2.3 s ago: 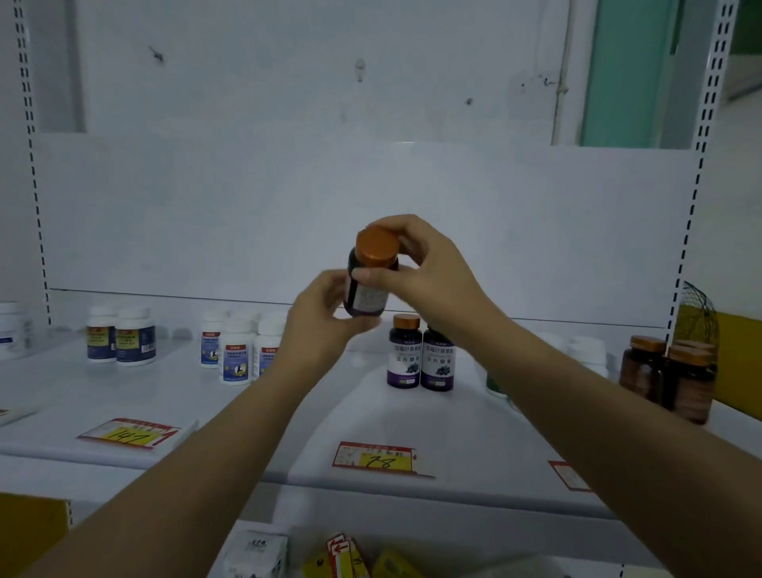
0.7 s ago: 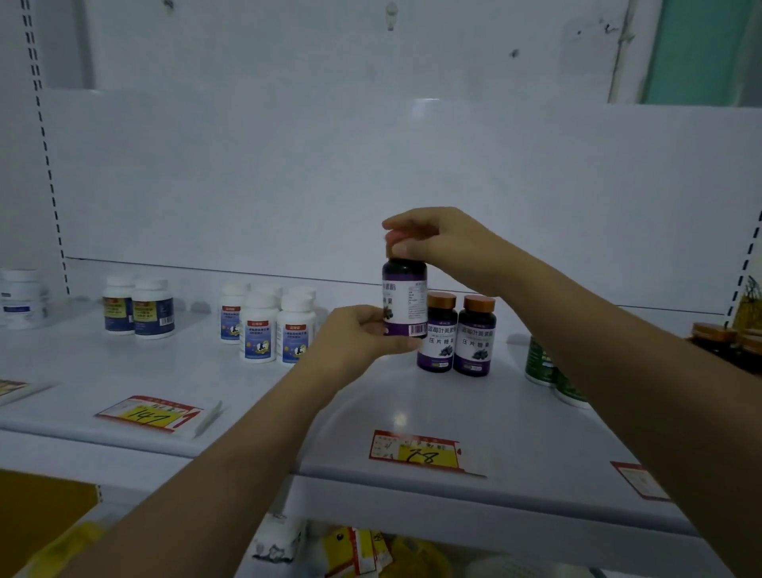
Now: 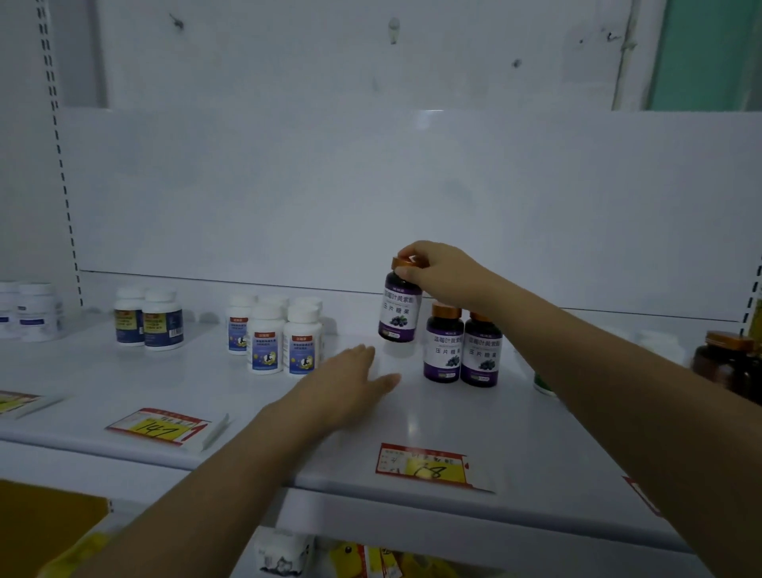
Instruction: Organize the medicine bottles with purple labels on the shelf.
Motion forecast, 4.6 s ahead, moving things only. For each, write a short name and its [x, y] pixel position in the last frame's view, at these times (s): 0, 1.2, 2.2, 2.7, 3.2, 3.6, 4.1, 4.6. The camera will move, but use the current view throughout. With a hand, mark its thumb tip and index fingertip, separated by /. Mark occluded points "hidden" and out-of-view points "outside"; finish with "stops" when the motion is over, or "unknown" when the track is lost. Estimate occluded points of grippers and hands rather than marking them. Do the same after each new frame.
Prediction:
purple-label bottle with orange cap: [401, 300] [415, 351] stops
purple-label bottle with orange cap: [443, 343] [450, 315] [457, 303] [447, 296] [454, 278] [449, 266] [453, 275] [457, 280]
left hand: [400, 372]/[376, 336] [401, 391]/[374, 368] [486, 339]/[434, 309] [476, 332]/[435, 304] [486, 315]/[446, 290] [480, 315]/[444, 285] [477, 319]/[436, 292] [481, 323]/[447, 293]
right hand: [397, 265]/[396, 256] [439, 299]/[436, 265] [435, 241]/[466, 269] [425, 239]/[441, 230] [430, 223]/[440, 229] [453, 207]/[439, 222] [439, 228]/[438, 242] [446, 232]/[439, 244]

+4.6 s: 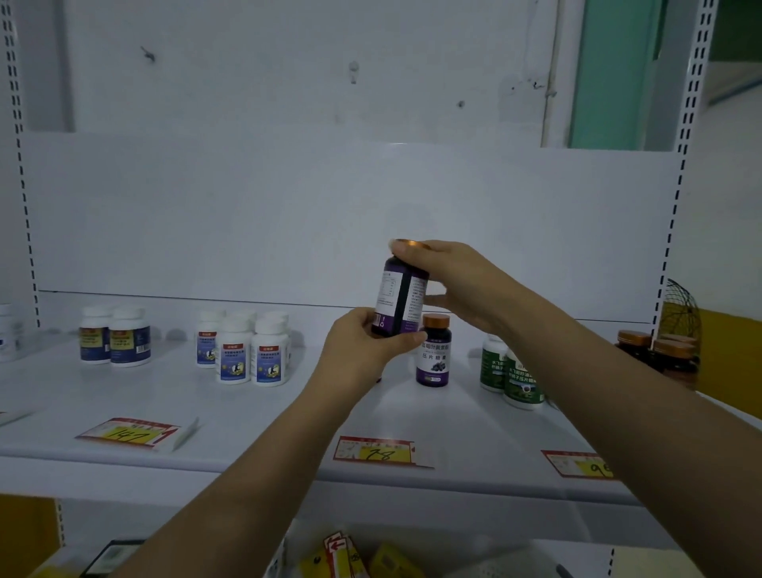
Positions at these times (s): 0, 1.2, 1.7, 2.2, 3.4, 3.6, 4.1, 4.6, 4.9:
purple-label bottle with orange cap: [401, 291] [447, 287] [466, 261] [453, 297] [388, 346] [408, 359] stops
purple-label bottle with orange cap: [433, 350] [433, 350] [433, 350] [433, 350] [433, 350] [433, 350] [441, 306] [423, 306] [437, 312]
left hand: [422, 327]/[396, 302] [417, 276]/[402, 252] [456, 298]/[430, 283] [453, 334]/[407, 307] [348, 391]/[336, 383] [349, 391]/[336, 383] [360, 372]/[344, 354] [447, 348]/[419, 319] [458, 344]/[426, 321]
right hand: [391, 250]/[387, 261] [399, 302]/[418, 237] [436, 217]/[435, 226] [413, 251]/[432, 275] [387, 325]/[391, 310] [401, 303]/[408, 286] [431, 279]/[444, 278] [432, 262]/[417, 268] [428, 266]/[428, 264]

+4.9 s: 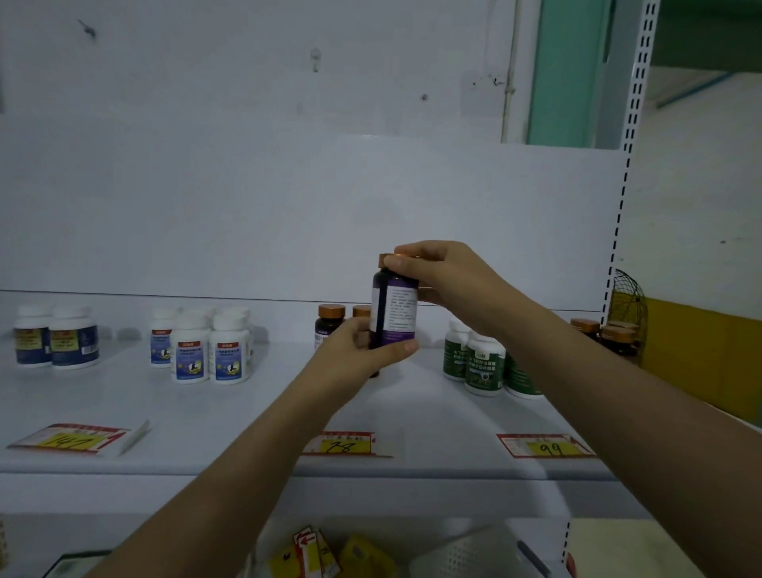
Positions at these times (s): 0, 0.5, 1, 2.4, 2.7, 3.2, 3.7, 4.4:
purple-label bottle with orange cap: [394, 304] [395, 292] [393, 293] [401, 289] [378, 274] [401, 270] [385, 313] [394, 342]
left hand: [417, 335]/[388, 313] [419, 329]/[392, 313] [403, 323]/[393, 320] [409, 326]/[392, 297] [385, 307]/[369, 260] [400, 311]/[395, 269] [374, 341]/[377, 332] [314, 397]/[311, 373]
right hand: [387, 258]/[388, 257] [392, 250]/[383, 253] [393, 250]/[385, 262] [388, 256]/[381, 244] [373, 287]/[380, 234] [396, 234]/[406, 221] [379, 273]/[381, 281] [383, 308]/[395, 304]

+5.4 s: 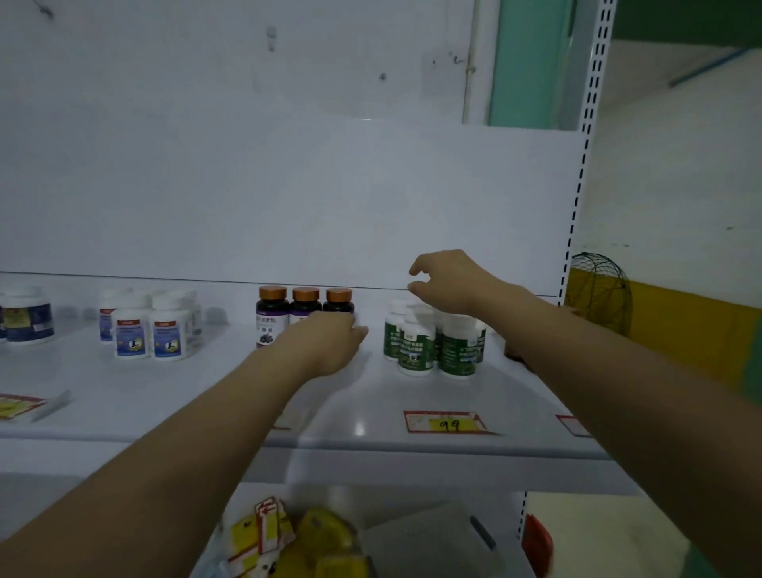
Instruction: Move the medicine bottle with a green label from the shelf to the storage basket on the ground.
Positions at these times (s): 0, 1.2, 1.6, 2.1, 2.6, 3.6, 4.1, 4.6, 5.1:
white bottle with green label: [416, 343] [414, 310] [419, 292] [416, 289] [429, 281] [380, 324] outside hidden outside
left hand: [351, 326]/[350, 324] [442, 344]/[421, 320] [445, 317]/[400, 299] [450, 317]/[404, 301] [452, 310]/[430, 294] [372, 360]/[351, 358] outside unknown
right hand: [409, 280]/[410, 265] [415, 269]/[398, 261] [407, 245]/[414, 251] [418, 245]/[414, 258] [427, 235]/[414, 242] [354, 294]/[353, 277] outside unknown

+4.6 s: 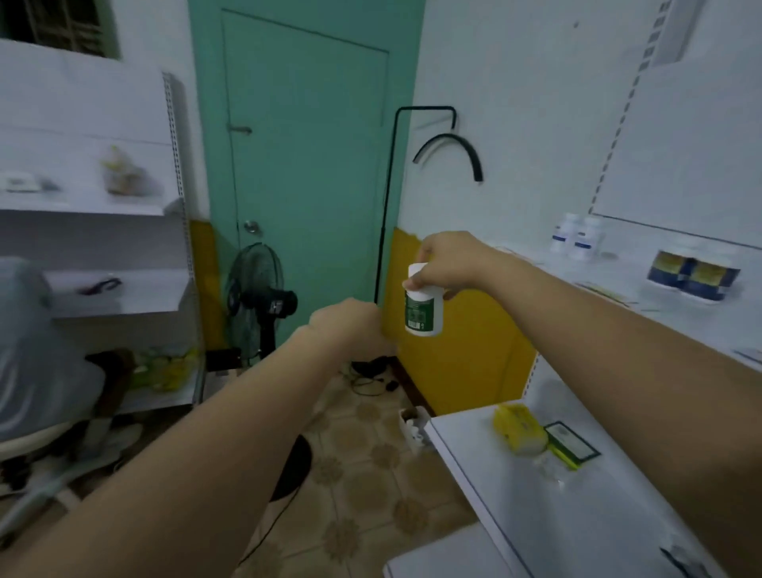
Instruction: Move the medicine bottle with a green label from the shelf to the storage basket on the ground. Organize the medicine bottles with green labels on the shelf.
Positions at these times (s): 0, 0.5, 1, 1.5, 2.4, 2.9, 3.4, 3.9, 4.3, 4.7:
white bottle with green label: [424, 301] [366, 264] [372, 260] [409, 299] hidden hidden [406, 364] hidden hidden hidden
left hand: [399, 344]/[367, 345] [359, 304]/[345, 304] [370, 284]/[358, 283] [402, 310]/[395, 305] unknown
right hand: [403, 284]/[418, 275] [364, 268]/[370, 264] [374, 266]/[383, 263] [410, 305]/[417, 302] unknown

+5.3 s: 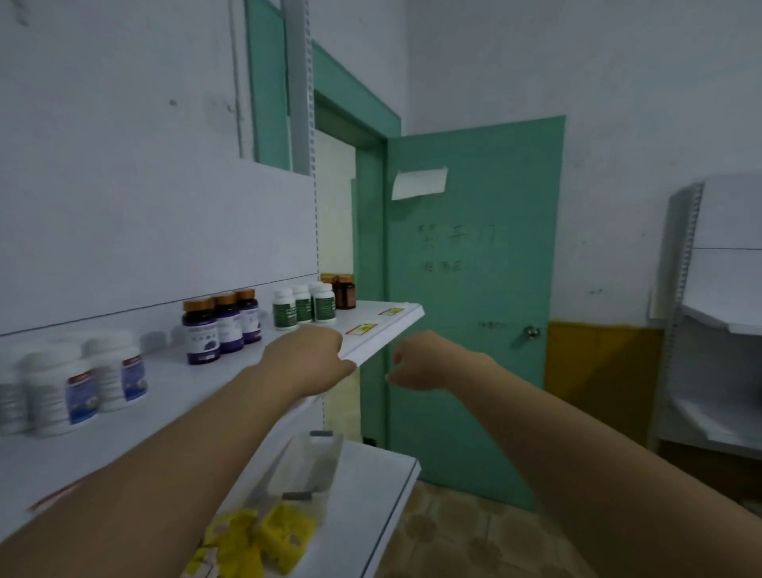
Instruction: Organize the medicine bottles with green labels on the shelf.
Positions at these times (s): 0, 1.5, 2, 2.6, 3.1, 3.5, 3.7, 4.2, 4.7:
white bottle with green label: [324, 305] [324, 305] [328, 299] [320, 281] [326, 277] [326, 280] [327, 278] [331, 272] [332, 264]
left hand: [358, 358]/[340, 351] [322, 320]/[299, 325] [322, 328]/[290, 336] [338, 291]/[309, 286] [346, 283]/[323, 285] [345, 288]/[320, 284] [342, 290]/[323, 285] [343, 283]/[322, 284] [330, 282]/[312, 269]
right hand: [393, 370]/[406, 376] [320, 278]/[317, 278] [320, 285]/[309, 276] [318, 263]/[301, 258] [321, 257]/[304, 254] [321, 259]/[311, 263] [323, 260]/[308, 259] [330, 255]/[313, 244] [341, 262]/[333, 245]

